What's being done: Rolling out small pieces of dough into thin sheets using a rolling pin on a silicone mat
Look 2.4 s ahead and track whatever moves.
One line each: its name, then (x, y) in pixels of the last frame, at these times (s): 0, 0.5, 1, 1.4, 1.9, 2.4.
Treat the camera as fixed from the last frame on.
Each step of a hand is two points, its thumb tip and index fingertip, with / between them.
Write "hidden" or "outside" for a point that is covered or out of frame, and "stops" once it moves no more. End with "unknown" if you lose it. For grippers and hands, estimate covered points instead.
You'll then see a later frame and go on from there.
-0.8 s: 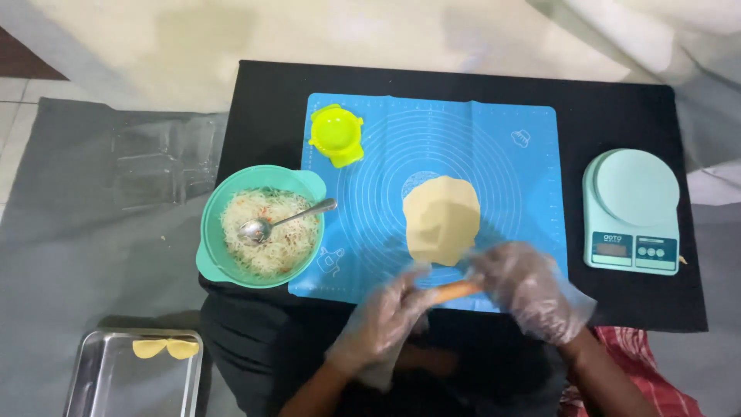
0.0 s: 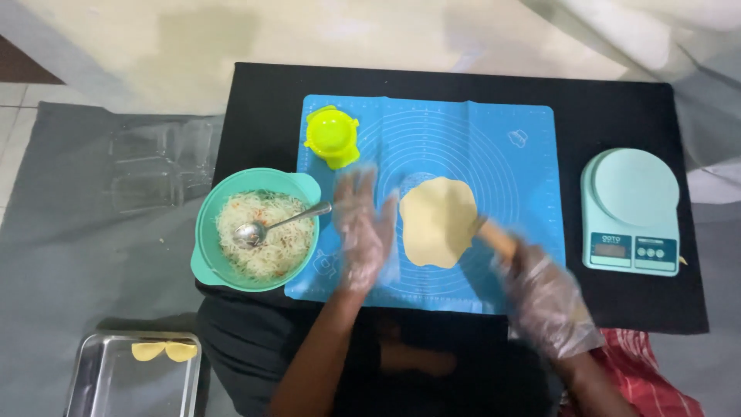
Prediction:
wooden rolling pin: (530, 270) (550, 194) (537, 196) stops
neon yellow dumpling mold: (331, 137) (331, 122) (426, 205) (386, 226) (377, 205) (380, 176)
left hand: (408, 202)/(378, 170) (363, 126)/(310, 99) (412, 244)/(410, 174) (396, 255)/(391, 202) (387, 233)/(380, 181) (396, 201)/(385, 147)
right hand: (511, 267)/(526, 252) (517, 187)/(533, 165) (465, 189)/(466, 178) (458, 177)/(458, 177) (460, 184)/(459, 180) (456, 216)/(453, 208)

